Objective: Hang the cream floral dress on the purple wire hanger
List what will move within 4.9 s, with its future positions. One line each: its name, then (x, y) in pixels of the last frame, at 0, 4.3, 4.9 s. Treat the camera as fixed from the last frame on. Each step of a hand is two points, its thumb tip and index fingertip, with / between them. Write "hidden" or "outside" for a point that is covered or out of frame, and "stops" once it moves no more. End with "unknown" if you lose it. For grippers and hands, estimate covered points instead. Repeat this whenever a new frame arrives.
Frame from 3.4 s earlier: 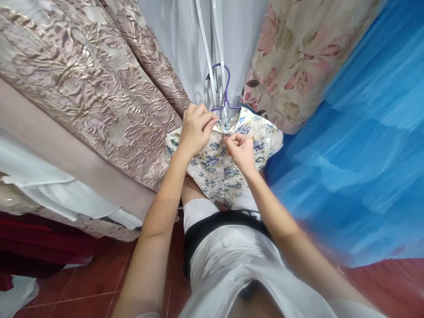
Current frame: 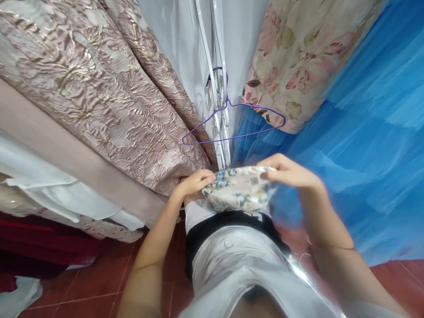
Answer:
cream floral dress: (238, 187) (207, 161) (211, 158)
purple wire hanger: (231, 118) hidden (212, 112)
right hand: (259, 178)/(266, 184) (220, 173)/(223, 176) (220, 182)/(223, 185)

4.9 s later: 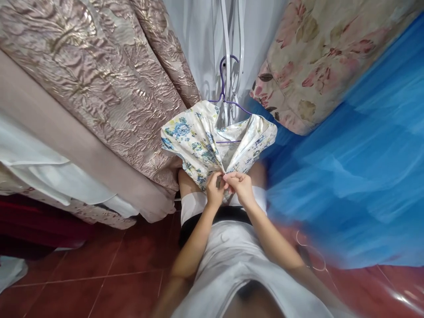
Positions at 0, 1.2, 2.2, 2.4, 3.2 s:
cream floral dress: (215, 152) (222, 157) (230, 177) (235, 191) (233, 159)
left hand: (224, 179)/(225, 177) (222, 112)/(221, 116) (223, 158)/(224, 158) (239, 180)/(239, 172) (188, 168)/(187, 167)
right hand: (223, 178)/(225, 181) (219, 121)/(224, 131) (220, 189)/(220, 178) (232, 181)/(236, 185) (249, 113)/(250, 118)

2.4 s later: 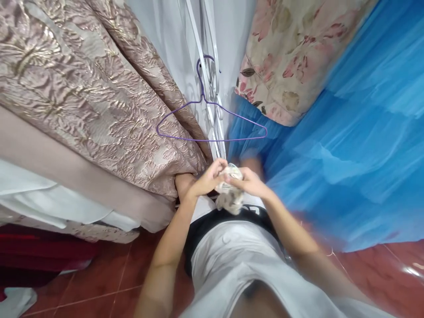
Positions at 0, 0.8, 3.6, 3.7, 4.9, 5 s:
cream floral dress: (230, 190) (224, 158) (214, 158) (215, 158) (217, 154) (219, 153)
purple wire hanger: (207, 117) (207, 117) (218, 102) stops
left hand: (232, 179)/(232, 170) (181, 173)/(180, 172) (206, 176)/(209, 168) (202, 180)/(204, 172) (194, 192)/(184, 188) (202, 192)/(196, 189)
right hand: (225, 181)/(230, 184) (234, 110)/(236, 115) (225, 181)/(226, 181) (222, 177)/(225, 179) (229, 181)/(233, 188) (227, 182)/(230, 189)

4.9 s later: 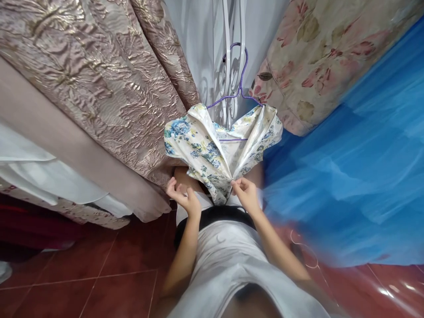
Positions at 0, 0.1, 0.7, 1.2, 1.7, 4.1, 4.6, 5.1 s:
cream floral dress: (223, 152) (226, 151) (225, 147) (225, 150) (230, 154) (240, 203) (249, 182) (231, 180)
left hand: (194, 187)/(186, 182) (203, 187)/(198, 184) (229, 190)/(231, 187) (229, 198)/(232, 198) (227, 123)/(228, 118) (232, 196)/(230, 200) (234, 174)/(231, 185) (190, 158)/(184, 159)
right hand: (232, 180)/(234, 188) (230, 181)/(232, 189) (232, 154)/(228, 162) (235, 107)/(229, 124) (237, 117)/(234, 132) unknown

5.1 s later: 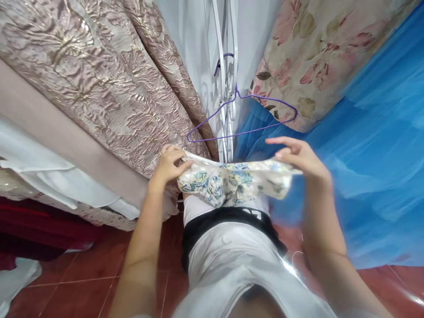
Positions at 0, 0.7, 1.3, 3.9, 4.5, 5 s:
cream floral dress: (233, 181) (219, 166) (220, 164) (184, 159) (202, 161) (211, 157)
purple wire hanger: (239, 113) (239, 113) (239, 113) hidden hidden (221, 102)
left hand: (193, 162)/(187, 163) (178, 131)/(180, 134) (221, 118)/(220, 119) unknown

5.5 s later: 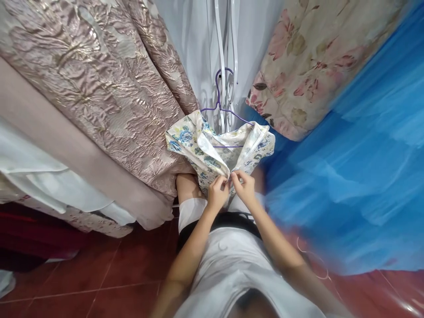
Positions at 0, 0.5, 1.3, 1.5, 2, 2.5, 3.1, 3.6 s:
cream floral dress: (219, 155) (218, 156) (220, 159) (219, 159) (221, 157) (232, 178) (248, 197) (229, 169)
left hand: (228, 181)/(227, 186) (242, 196)/(237, 204) (226, 131)/(227, 132) (226, 121)/(226, 126) (155, 119)/(160, 124) (206, 165)/(209, 169) (241, 203)/(239, 202) (191, 172)/(187, 174)
right hand: (232, 175)/(231, 181) (230, 128)/(229, 135) (229, 131)/(228, 141) (226, 135)/(226, 144) (229, 171)/(231, 177) (229, 187)/(232, 193) (255, 187)/(257, 186) (252, 124)/(257, 126)

